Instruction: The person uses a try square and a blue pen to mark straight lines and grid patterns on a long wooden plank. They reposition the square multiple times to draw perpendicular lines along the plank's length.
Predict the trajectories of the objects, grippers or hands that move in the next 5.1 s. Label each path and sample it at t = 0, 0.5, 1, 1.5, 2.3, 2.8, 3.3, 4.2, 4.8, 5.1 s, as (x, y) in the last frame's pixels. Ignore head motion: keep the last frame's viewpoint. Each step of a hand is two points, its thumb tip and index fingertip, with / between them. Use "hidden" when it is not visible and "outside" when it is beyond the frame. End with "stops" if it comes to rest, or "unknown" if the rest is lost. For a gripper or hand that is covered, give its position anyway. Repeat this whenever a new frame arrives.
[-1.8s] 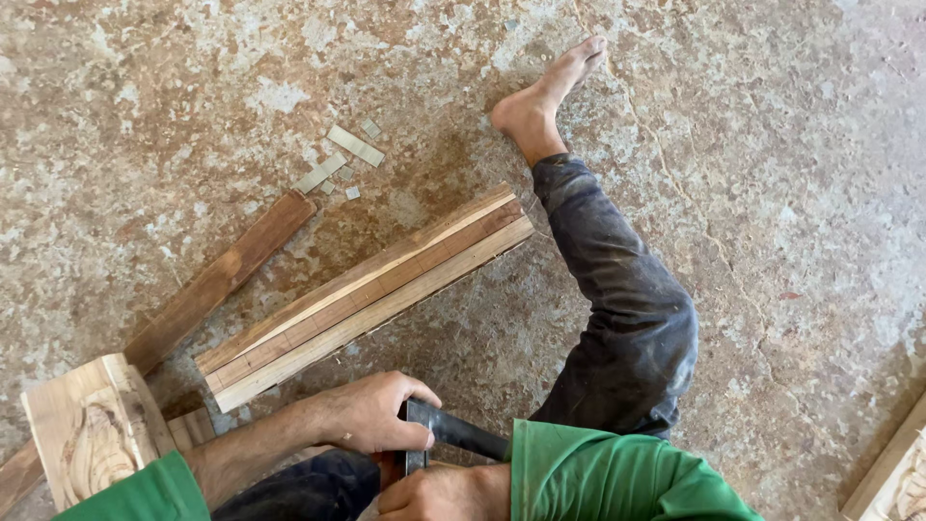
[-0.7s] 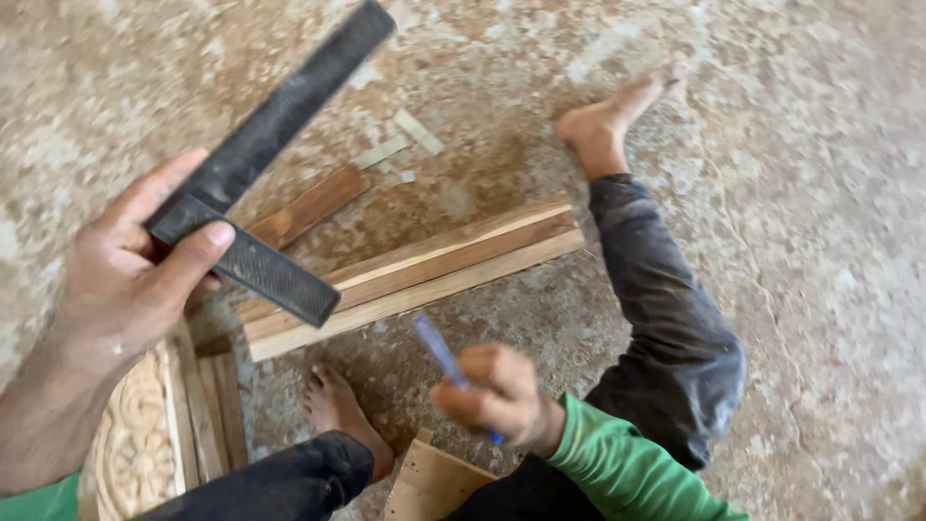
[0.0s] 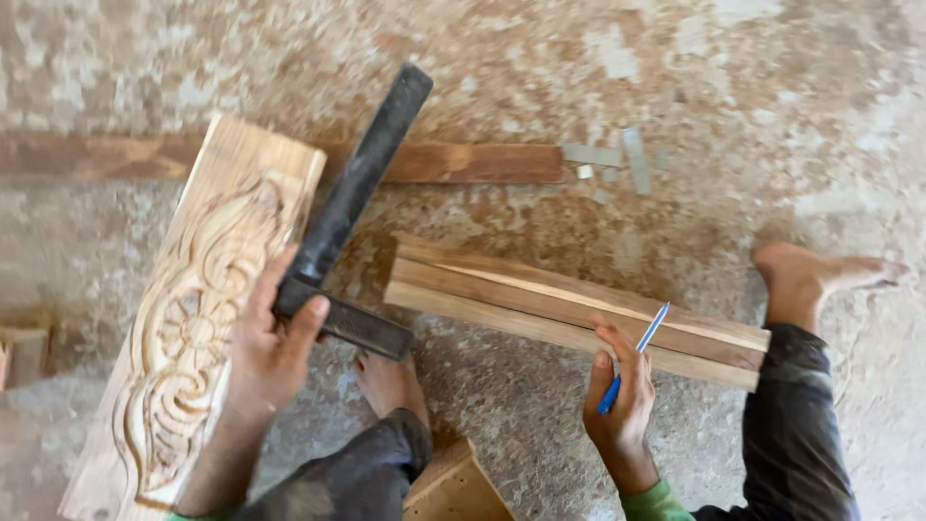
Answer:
black metal try square: (344, 210) (327, 243) (337, 242) (332, 241) (337, 237) (347, 232) (352, 231) (343, 232) (353, 231) (352, 231)
blue ballpoint pen: (634, 357) (468, 263) stops
left hand: (321, 297)/(291, 245) (329, 316)/(306, 277) (338, 322)/(322, 275) (340, 318)/(313, 265) (349, 321)/(318, 267) (359, 316)/(328, 266) (361, 318)/(333, 267) (360, 311)/(320, 261) (365, 315)/(334, 265) (366, 312)/(329, 263)
right hand: (603, 351)/(607, 329) (442, 266)/(448, 236) (436, 267)/(447, 254) (440, 267)/(452, 254) (438, 266)/(450, 253) stops

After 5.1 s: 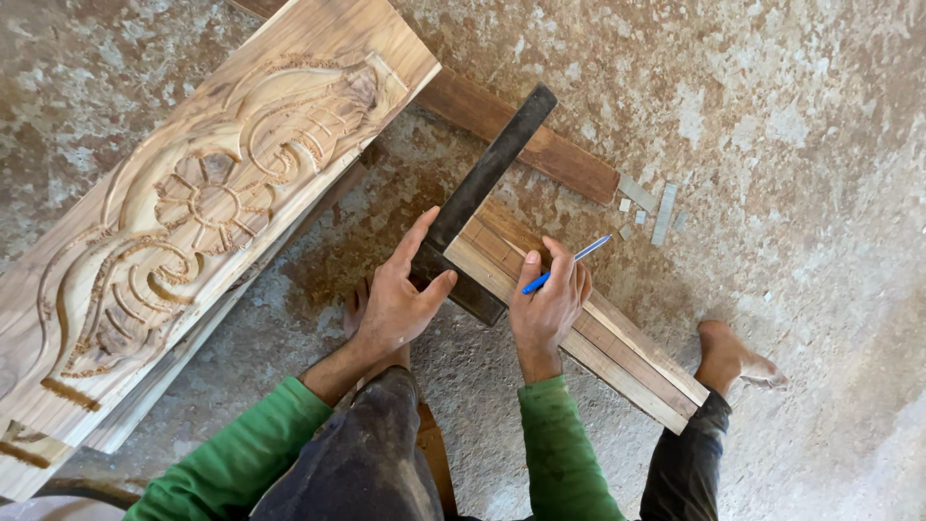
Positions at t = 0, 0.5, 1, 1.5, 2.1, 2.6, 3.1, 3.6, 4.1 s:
blue ballpoint pen: (566, 265) (566, 265) (571, 266) (663, 337) (720, 417) (718, 419) (717, 414) (715, 414) (639, 314)
right hand: (532, 252)/(548, 239) (533, 253)/(547, 241) (540, 257)/(551, 243) (648, 307)/(646, 313) (729, 375)/(732, 386) (724, 377)/(720, 392) (716, 378)/(718, 393) (716, 375)/(718, 391) (622, 292)/(629, 277)

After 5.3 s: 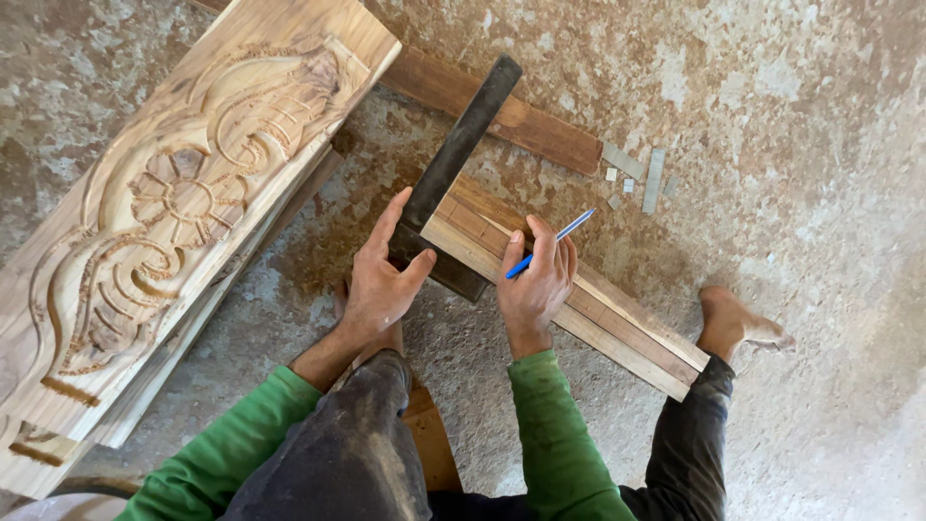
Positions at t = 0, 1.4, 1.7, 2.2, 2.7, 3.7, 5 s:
black metal try square: (453, 156) (535, 200) (519, 182) (519, 219) (467, 226) (455, 233) (460, 234)
blue ballpoint pen: (550, 243) (547, 281) (494, 299) (374, 254) (402, 283) (405, 253) (447, 219)
left hand: (436, 247)/(409, 179) (466, 341)/(501, 334) (466, 360)/(474, 342) (398, 262)/(395, 226) (422, 289)/(421, 273) (437, 251)/(433, 255) (462, 222)/(456, 208)
right hand: (519, 232)/(533, 215) (494, 292)/(538, 247) (477, 297)/(527, 251) (621, 260)/(586, 251) (534, 207)/(547, 170) (518, 213)/(531, 183) (501, 216)/(535, 186)

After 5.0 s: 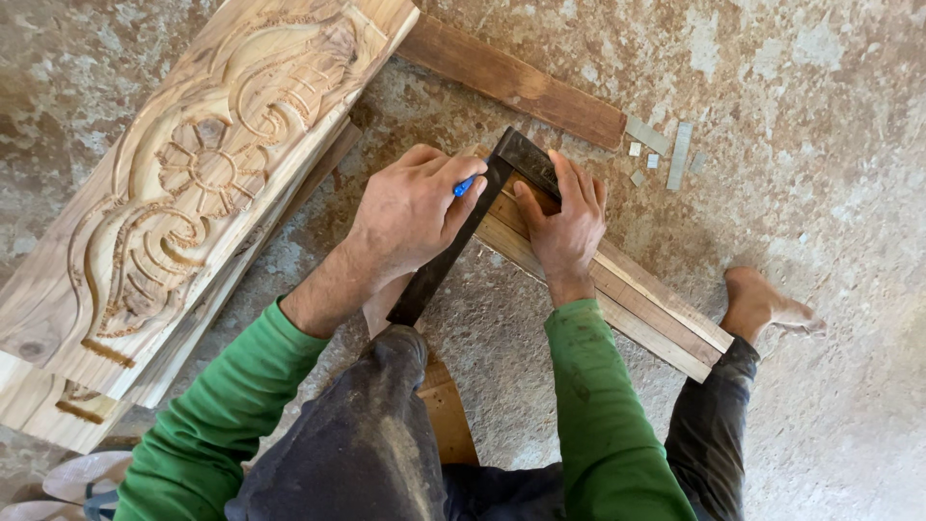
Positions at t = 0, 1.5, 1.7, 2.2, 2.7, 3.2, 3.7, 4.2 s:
black metal try square: (477, 205) (476, 205) (475, 204) (474, 203) (506, 229) stops
blue ballpoint pen: (464, 185) (447, 228) (437, 250) (423, 255) (421, 251) (434, 258) (444, 259) (516, 205)
left hand: (480, 188)/(474, 174) (456, 236)/(452, 218) (451, 244)/(444, 234) (434, 244)/(426, 247) (436, 243)/(434, 236) (450, 248)/(449, 243) (457, 251)/(458, 244) (526, 215)/(526, 185)
right hand: (519, 187)/(555, 156) (521, 186)/(555, 154) (519, 186)/(553, 155) (521, 185)/(553, 155) (561, 205)/(584, 179) stops

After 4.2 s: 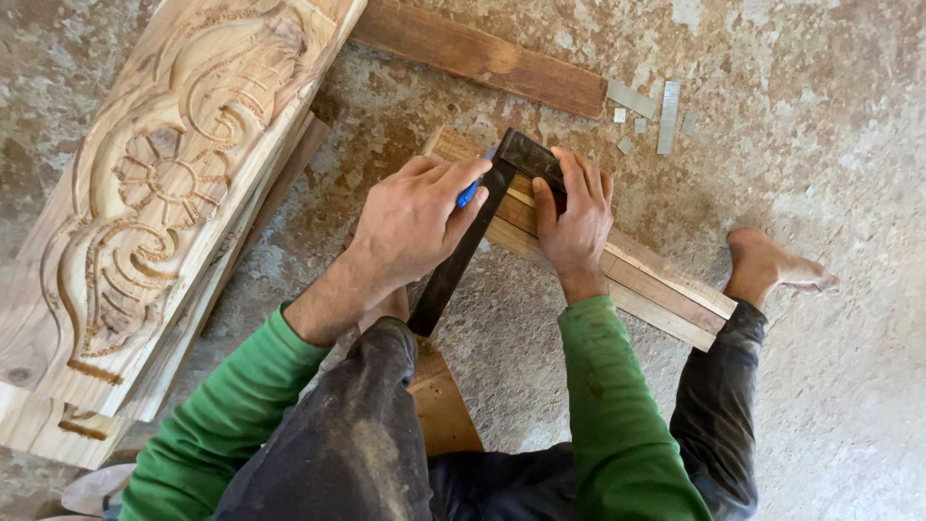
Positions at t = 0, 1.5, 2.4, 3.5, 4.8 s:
black metal try square: (482, 210) (481, 208) (482, 207) (526, 229) (537, 231)
blue ballpoint pen: (473, 185) (440, 235) (442, 266) (418, 245) (503, 240)
left hand: (485, 195)/(482, 163) (449, 240)/(448, 221) (456, 259)/(447, 252) (427, 238)/(426, 232) (513, 240)/(515, 224)
right hand: (538, 179)/(558, 150) (539, 181)/(559, 151) (540, 180)/(560, 150) (578, 203)/(600, 176) (590, 204)/(614, 181)

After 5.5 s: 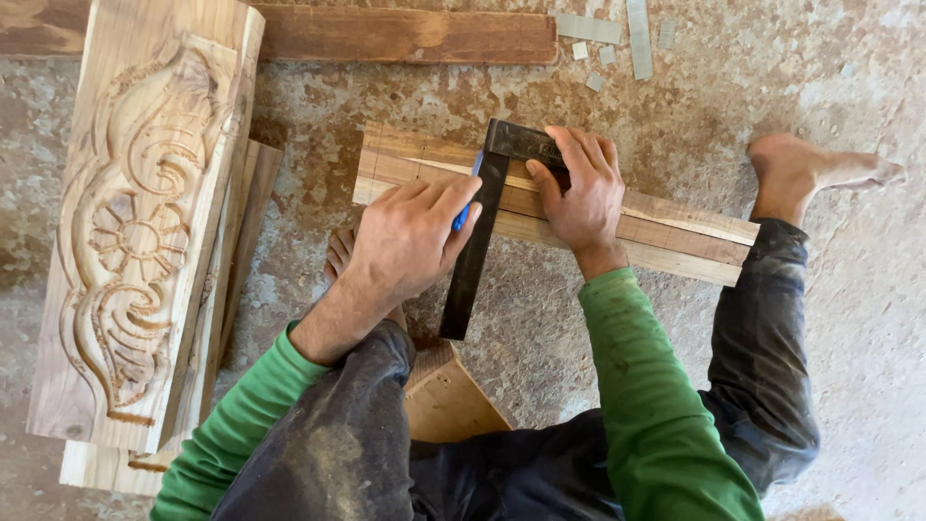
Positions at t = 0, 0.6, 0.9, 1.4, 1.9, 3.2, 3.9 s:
black metal try square: (485, 204) (486, 204) (485, 205) (513, 208) (529, 208) stops
blue ballpoint pen: (466, 200) (445, 282) (451, 294) (440, 269) (453, 264) (519, 199) (498, 285)
left hand: (475, 209)/(468, 187) (459, 265)/(449, 260) (463, 278)/(454, 272) (451, 260)/(450, 256) (463, 253)/(463, 249) (524, 212)/(520, 186) (508, 275)/(507, 264)
right hand: (533, 162)/(553, 129) (533, 162)/(553, 131) (533, 162)/(553, 130) (563, 165)/(583, 137) (575, 170)/(596, 138) stops

